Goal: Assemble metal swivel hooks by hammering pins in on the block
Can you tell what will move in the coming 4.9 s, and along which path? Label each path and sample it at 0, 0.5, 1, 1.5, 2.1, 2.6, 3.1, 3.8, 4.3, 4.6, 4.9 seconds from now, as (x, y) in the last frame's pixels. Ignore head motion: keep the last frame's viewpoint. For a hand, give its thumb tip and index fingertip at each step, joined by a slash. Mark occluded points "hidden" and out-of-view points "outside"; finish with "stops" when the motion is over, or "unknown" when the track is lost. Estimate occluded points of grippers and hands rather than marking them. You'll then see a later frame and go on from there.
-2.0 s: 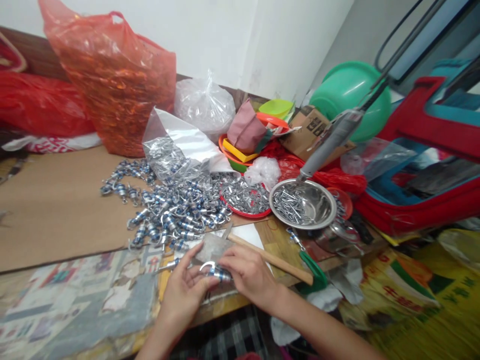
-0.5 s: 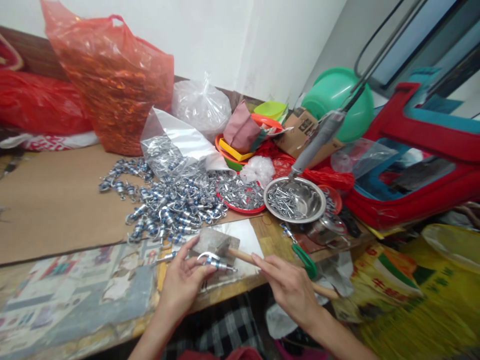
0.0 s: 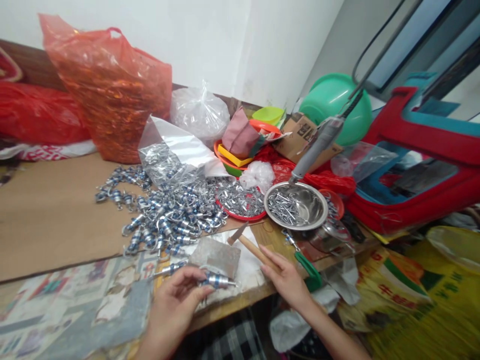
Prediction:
small hammer with wooden handle: (263, 257) (262, 258) (273, 281) (271, 259) (275, 266) stops
silver swivel hook with blue bands: (215, 280) (217, 279) (219, 277) (223, 286) (214, 272) (219, 268) (223, 266) (220, 277) (219, 267) (217, 267) (212, 269)
right hand: (265, 266)/(260, 247) (265, 265)/(260, 248) (274, 284)/(254, 268) (255, 229)/(250, 222) (241, 196)/(239, 195) (212, 236)/(206, 233) (215, 230)/(215, 223) (226, 272)/(216, 277) (235, 276)/(221, 273) (233, 274)/(218, 268) (217, 276)/(213, 268)

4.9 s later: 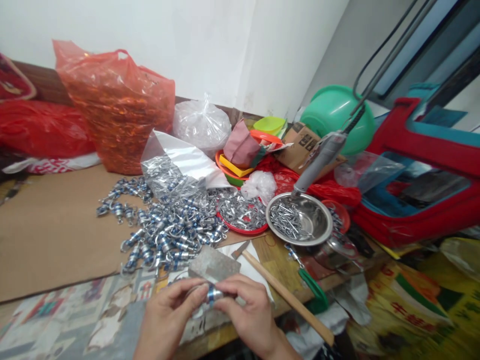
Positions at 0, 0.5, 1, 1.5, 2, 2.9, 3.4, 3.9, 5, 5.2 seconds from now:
small hammer with wooden handle: (279, 287) (279, 287) (279, 287) (279, 287) (279, 287) (279, 287) (271, 276) (269, 296) (271, 276) (271, 276)
silver swivel hook with blue bands: (211, 293) (211, 289) (212, 286) (211, 286) (206, 282) (211, 287) (210, 287) (212, 287) (201, 299) (207, 294)
left hand: (209, 289)/(209, 284) (214, 286)/(199, 263) (213, 287)/(196, 262) (212, 289)/(197, 262) (211, 288)/(196, 262) (212, 287)/(196, 262) (213, 284)/(194, 260) (213, 286)/(195, 261) (194, 292)/(197, 288) (201, 292)/(202, 288)
right hand: (217, 300)/(212, 292) (241, 216)/(239, 213) (250, 215)/(246, 214) (218, 269)/(212, 273) (213, 272)/(203, 265) (237, 259)/(233, 252) (262, 272)/(256, 259) (251, 290)/(228, 270) (238, 215)/(237, 217) (236, 221)/(233, 222)

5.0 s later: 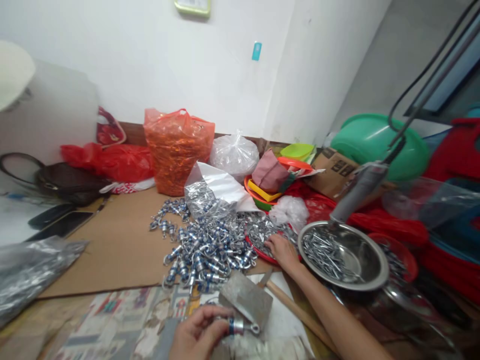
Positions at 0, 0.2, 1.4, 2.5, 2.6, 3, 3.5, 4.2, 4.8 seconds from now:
small hammer with wooden handle: (297, 311) (297, 311) (297, 311) (297, 311) (297, 311) (297, 311) (300, 313) (304, 315) (305, 335)
silver swivel hook with blue bands: (235, 326) (242, 322) (246, 327) (241, 319) (241, 316) (242, 313) stops
left hand: (230, 317)/(232, 314) (236, 318)/(236, 315) (241, 326)/(244, 322) (247, 322)/(232, 290) (247, 316)/(231, 286) (245, 313)/(225, 282) (244, 314)/(227, 283) (246, 315)/(226, 283) (249, 318)/(228, 281)
right hand: (269, 241)/(267, 244) (267, 247)/(264, 248) (264, 347)/(246, 338) (264, 277)/(258, 275) (272, 252)/(266, 251) (274, 244)/(268, 242) (242, 311)/(237, 308) (297, 306)/(295, 301) (291, 336)/(268, 303)

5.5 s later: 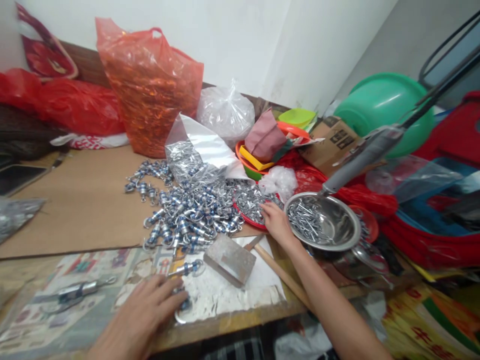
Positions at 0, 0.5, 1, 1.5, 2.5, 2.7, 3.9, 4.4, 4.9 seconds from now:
silver swivel hook with blue bands: (182, 301) (191, 272) (233, 266) (238, 280) (238, 288) (236, 287) (231, 273) (227, 274) (232, 275)
left hand: (164, 306)/(187, 295) (186, 281)/(190, 266) (227, 270)/(225, 258) (231, 282)/(229, 263) (226, 282)/(230, 280) (230, 282)/(230, 272) (229, 276)/(210, 247) (228, 277)/(209, 247) (231, 279)/(222, 259)
right hand: (262, 215)/(256, 207) (259, 205)/(259, 208) (240, 251)/(232, 254) (236, 273)/(233, 279) (243, 295)/(231, 291) (235, 294)/(230, 287) (255, 231)/(249, 228) (235, 273)/(226, 269) (245, 263)/(242, 262)

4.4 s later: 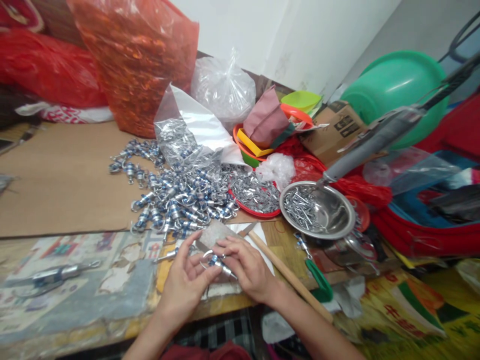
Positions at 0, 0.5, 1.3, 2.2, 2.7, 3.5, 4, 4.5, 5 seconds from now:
silver swivel hook with blue bands: (218, 262) (222, 264) (224, 271) (221, 273) (222, 270) (224, 280) (219, 263) (219, 258) (214, 258)
small flat metal piece: hidden (235, 244) (231, 238) (231, 238) (231, 238) (231, 238) (228, 232) (232, 248) hidden
left hand: (220, 264)/(201, 233) (223, 265)/(214, 245) (227, 274)/(223, 261) (213, 273)/(223, 265) (215, 270)/(225, 261) (227, 285)/(208, 250) (222, 263)/(201, 246) (222, 264)/(200, 249) (222, 265)/(200, 250)
right hand: (227, 259)/(218, 255) (237, 249)/(235, 248) (234, 264)/(226, 266) (233, 270)/(236, 267) (234, 267)/(246, 265) (229, 267)/(244, 255) (231, 230)/(224, 229) (234, 247)/(226, 246) (226, 263)/(213, 261)

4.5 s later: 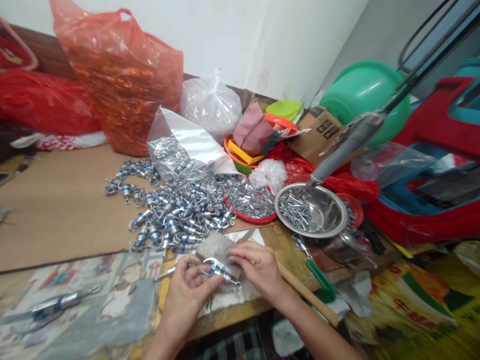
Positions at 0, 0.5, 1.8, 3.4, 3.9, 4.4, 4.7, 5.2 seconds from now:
small hammer with wooden handle: (289, 277) (289, 277) (286, 288) hidden (290, 269) stops
silver swivel hook with blue bands: (218, 269) (213, 269) (219, 271) hidden (235, 284) (230, 281) (224, 286) (219, 273)
right hand: (231, 256)/(224, 256) (225, 273)/(213, 273) (256, 278)/(241, 255) (236, 221)/(234, 213) (230, 278)/(236, 254) (243, 297)/(229, 290) (242, 293)/(225, 291) (233, 262)/(230, 260)

